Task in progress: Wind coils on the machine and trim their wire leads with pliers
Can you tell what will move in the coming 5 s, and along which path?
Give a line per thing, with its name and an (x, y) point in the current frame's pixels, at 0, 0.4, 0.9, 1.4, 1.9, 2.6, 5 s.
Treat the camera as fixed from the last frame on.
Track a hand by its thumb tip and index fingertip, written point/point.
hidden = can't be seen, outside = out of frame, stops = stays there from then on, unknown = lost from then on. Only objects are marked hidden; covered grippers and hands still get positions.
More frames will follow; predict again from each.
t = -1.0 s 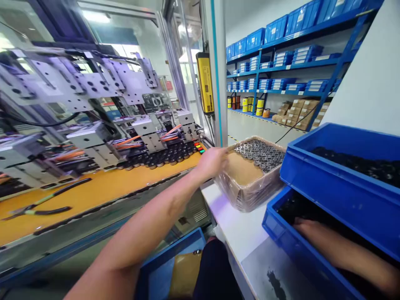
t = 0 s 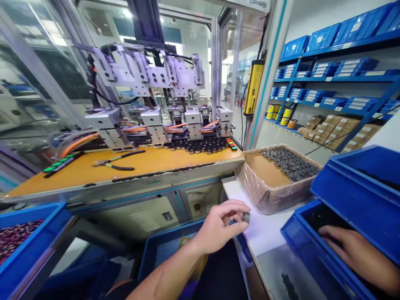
silver metal stator core: (246, 217) (226, 270) (247, 281) (258, 279) (257, 280) (256, 284) (227, 270)
black plastic end cap: hidden (263, 261) (258, 285) (263, 282) (264, 284) (261, 290) (224, 269)
left hand: (251, 224)/(252, 213) (232, 287)/(232, 265) outside/(252, 275) outside/(262, 269) outside/(261, 268) outside/(263, 272) outside/(242, 260)
right hand: (325, 234)/(317, 233) (274, 257)/(264, 253) (273, 287)/(262, 281) (277, 293)/(264, 278) (271, 290)/(262, 274) outside/(259, 284) (260, 280)/(251, 281)

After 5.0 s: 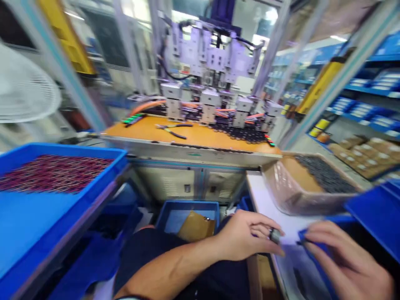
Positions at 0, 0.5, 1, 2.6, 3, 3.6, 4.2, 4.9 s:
silver metal stator core: (274, 236) (291, 242) (288, 243) (277, 240) (282, 238) (296, 244) (300, 251) (313, 265)
black plastic end cap: (271, 234) (297, 246) (294, 247) (273, 238) (278, 236) (292, 242) (297, 249) (309, 265)
black plastic end cap: hidden hidden hidden hidden hidden (304, 248) (306, 256) (319, 264)
left hand: (291, 266)/(284, 234) (303, 266)/(299, 240) (295, 267)/(296, 237) (291, 265)/(286, 240) (297, 264)/(289, 235) (307, 265)/(303, 241) (313, 277)/(305, 246) (334, 297)/(319, 257)
right hand: (311, 249)/(305, 246) (307, 248)/(300, 239) (299, 255)/(300, 240) unknown

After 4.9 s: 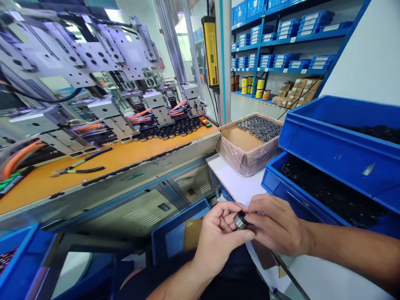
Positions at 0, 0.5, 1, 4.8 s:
pliers with black and yellow handles: (80, 166) (80, 166) (80, 166) outside
silver metal stator core: (239, 221) (222, 263) outside hidden
black plastic end cap: (243, 217) (222, 255) outside hidden
left hand: (256, 236)/(241, 211) (230, 277)/(225, 260) outside/(126, 299) outside
right hand: (250, 227)/(247, 223) (233, 258)/(223, 259) outside outside

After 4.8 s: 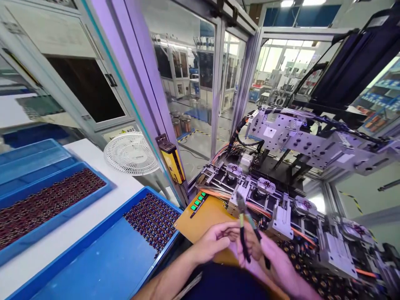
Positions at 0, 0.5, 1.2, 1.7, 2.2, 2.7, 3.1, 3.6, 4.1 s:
pliers with black and yellow handles: (247, 227) (258, 167) (239, 155) (238, 156) (239, 157) (256, 157) (285, 178) (286, 177) (304, 170)
left hand: (233, 242)/(241, 230) (223, 238)/(222, 232) (219, 229)/(219, 235) (220, 231)/(218, 235) (220, 231)/(219, 236) (220, 232)/(218, 237) (222, 233)/(219, 238) stops
right hand: (268, 238)/(241, 228) (263, 179)/(258, 173) (237, 165)/(239, 167) (236, 167)/(239, 167) (236, 165)/(239, 167) (257, 163)/(252, 165) (279, 183)/(280, 189) (278, 187)/(281, 191) (302, 182)/(295, 185)

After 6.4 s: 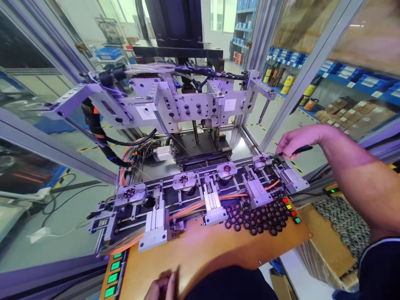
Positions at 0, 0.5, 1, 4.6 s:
pliers with black and yellow handles: (288, 153) (285, 154) (276, 195) (209, 244)
stator wound with copper wire: (130, 193) (130, 193) (130, 193) (61, 278)
stator wound with copper wire: (184, 179) (184, 179) (184, 179) (202, 250)
right hand: (285, 158)/(283, 161) (281, 157)/(280, 161) (259, 204)/(256, 199) (201, 270)/(198, 273)

